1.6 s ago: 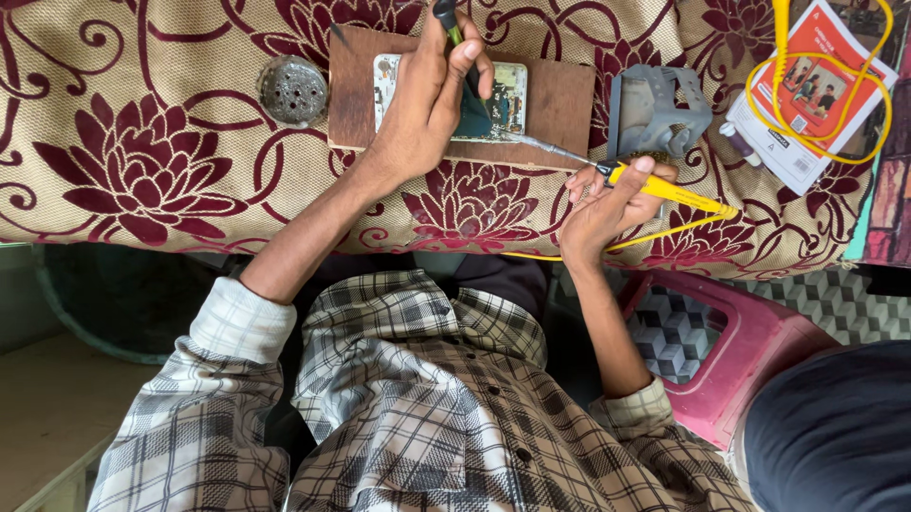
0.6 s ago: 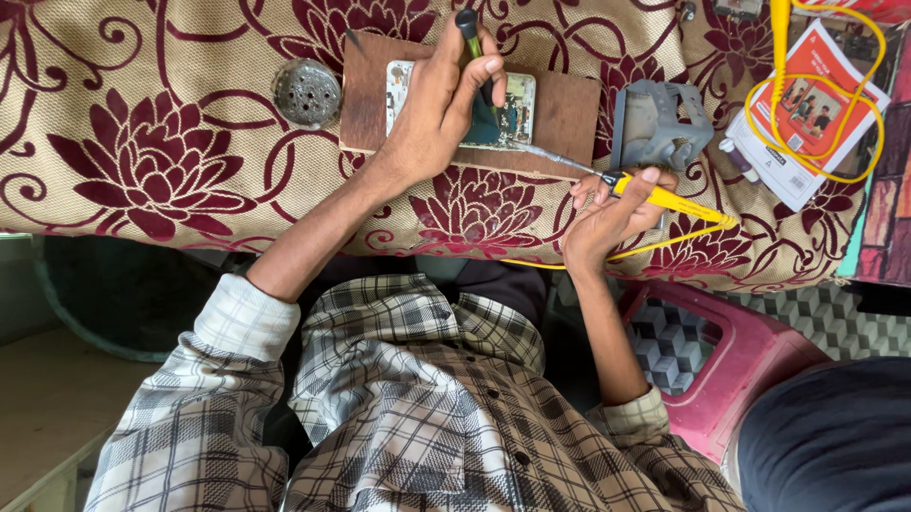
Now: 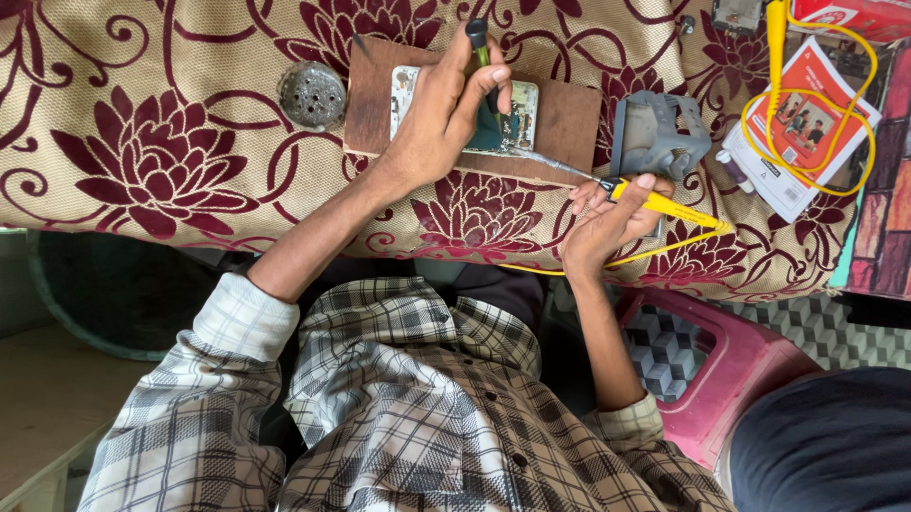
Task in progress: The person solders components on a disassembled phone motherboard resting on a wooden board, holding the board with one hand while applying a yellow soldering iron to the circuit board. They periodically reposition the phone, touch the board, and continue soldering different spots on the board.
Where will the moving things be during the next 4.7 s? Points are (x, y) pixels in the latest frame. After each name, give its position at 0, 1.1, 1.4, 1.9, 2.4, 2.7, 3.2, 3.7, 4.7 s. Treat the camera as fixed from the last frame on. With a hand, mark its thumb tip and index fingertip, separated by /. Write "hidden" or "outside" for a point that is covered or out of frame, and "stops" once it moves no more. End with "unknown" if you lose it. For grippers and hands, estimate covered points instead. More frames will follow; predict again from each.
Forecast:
left hand: (496, 63)/(499, 63) (506, 63)/(513, 46) (506, 65)/(505, 63) stops

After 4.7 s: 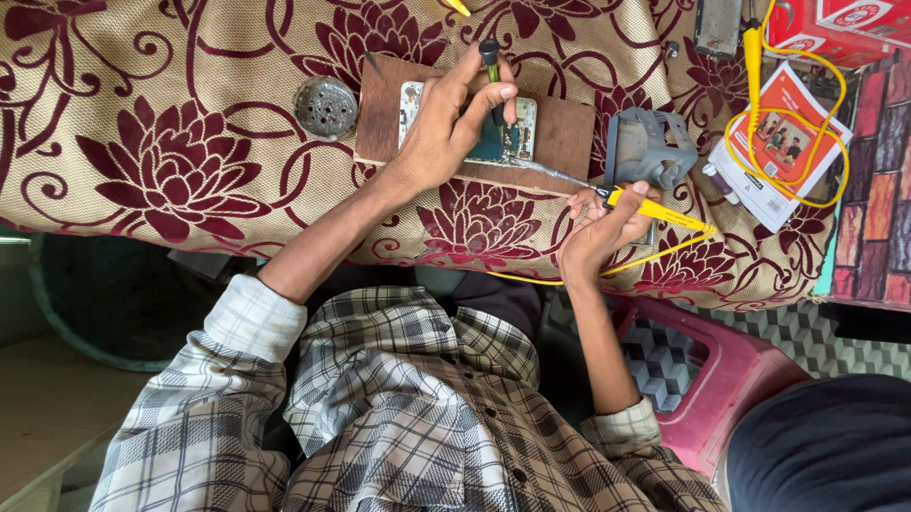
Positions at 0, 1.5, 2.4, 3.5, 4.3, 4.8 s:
yellow soldering iron: (618, 198) (615, 196) (607, 184) (602, 184) (598, 194) (600, 199)
green and black screwdriver: (495, 92) (487, 102) (486, 98) (481, 94) (474, 97) (471, 98)
left hand: (504, 81)/(508, 84) (491, 92)/(495, 108) (492, 91)/(494, 108) (488, 88)/(490, 101) (481, 92)/(482, 102) (478, 93)/(477, 104)
right hand: (645, 191)/(629, 189) (637, 190)/(628, 189) (628, 179)/(617, 184) (622, 175)/(606, 180) (618, 185)/(609, 191) (623, 189)/(612, 192)

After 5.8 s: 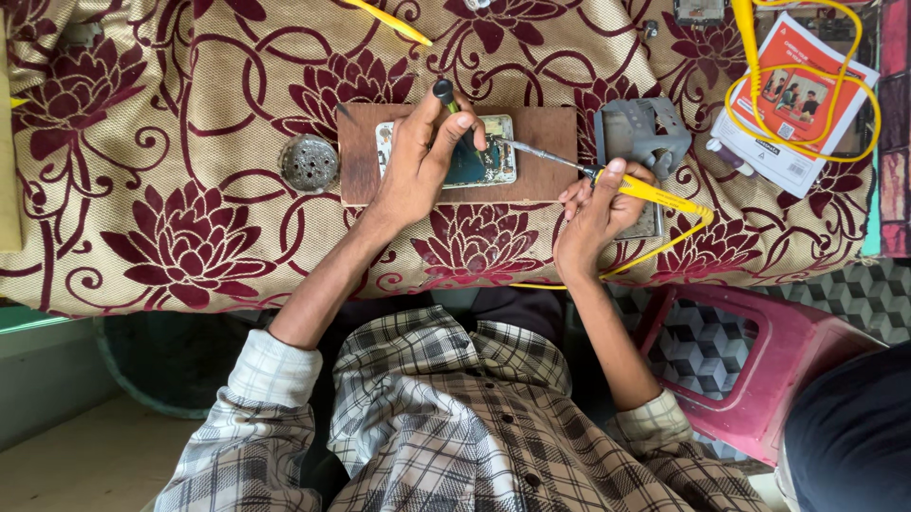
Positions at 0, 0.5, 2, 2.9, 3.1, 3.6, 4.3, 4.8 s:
yellow soldering iron: (604, 176) (604, 176) (599, 176) (593, 174) (593, 175) (586, 178) stops
right hand: (618, 168)/(611, 171) (621, 166)/(609, 167) (616, 167)/(607, 170) (607, 161)/(599, 168) (606, 163)/(598, 170) (598, 169)/(593, 173) stops

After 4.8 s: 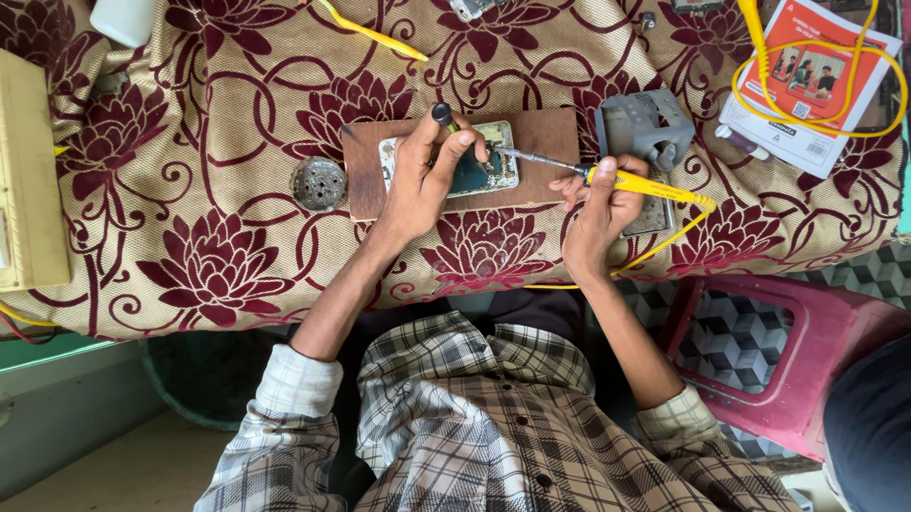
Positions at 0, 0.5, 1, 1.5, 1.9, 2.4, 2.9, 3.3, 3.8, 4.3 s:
right hand: (610, 163)/(602, 168) (611, 164)/(604, 169) (608, 164)/(602, 170) (613, 163)/(607, 170) (618, 164)/(612, 168) (618, 163)/(610, 168) (621, 166)/(614, 169) (619, 165)/(612, 166) (626, 170)/(621, 169) (628, 166)/(623, 163)

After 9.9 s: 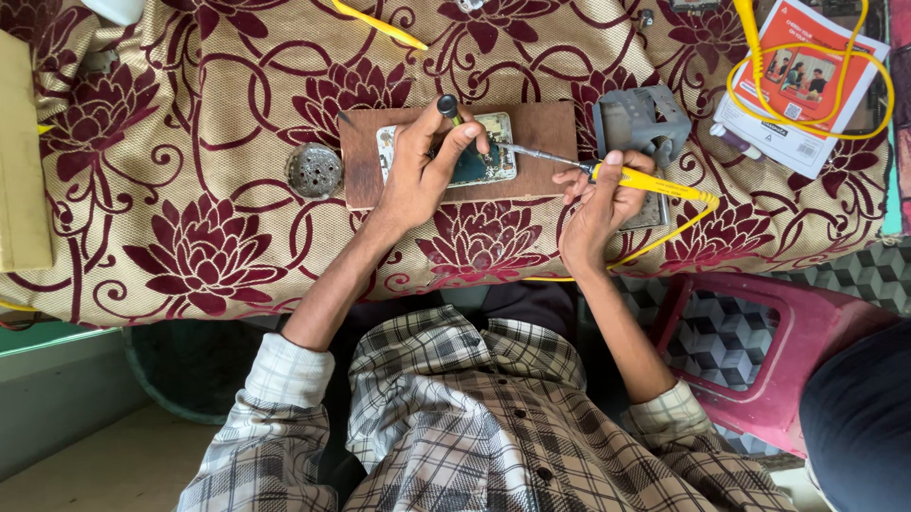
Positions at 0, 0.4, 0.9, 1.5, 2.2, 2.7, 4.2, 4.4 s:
yellow soldering iron: (602, 172) (601, 172) (599, 174) (600, 174) (602, 171) (606, 163) (698, 164) (690, 160)
green and black screwdriver: (463, 128) (463, 128) (461, 129) (462, 129) (461, 128) (460, 131) (376, 94) (398, 104)
left hand: (473, 127)/(474, 134) (474, 127)/(475, 135) (473, 127)/(474, 134) (473, 128)/(474, 135) (472, 126)/(473, 133) (470, 128)/(469, 134) (367, 66)/(395, 57) (396, 86)/(416, 81)
right hand: (616, 158)/(612, 163) (618, 159)/(612, 163) (612, 159)/(608, 166) (614, 160)/(608, 163) (616, 153)/(611, 160) (603, 153)/(616, 140) (698, 149)/(689, 145) (729, 149)/(676, 163)

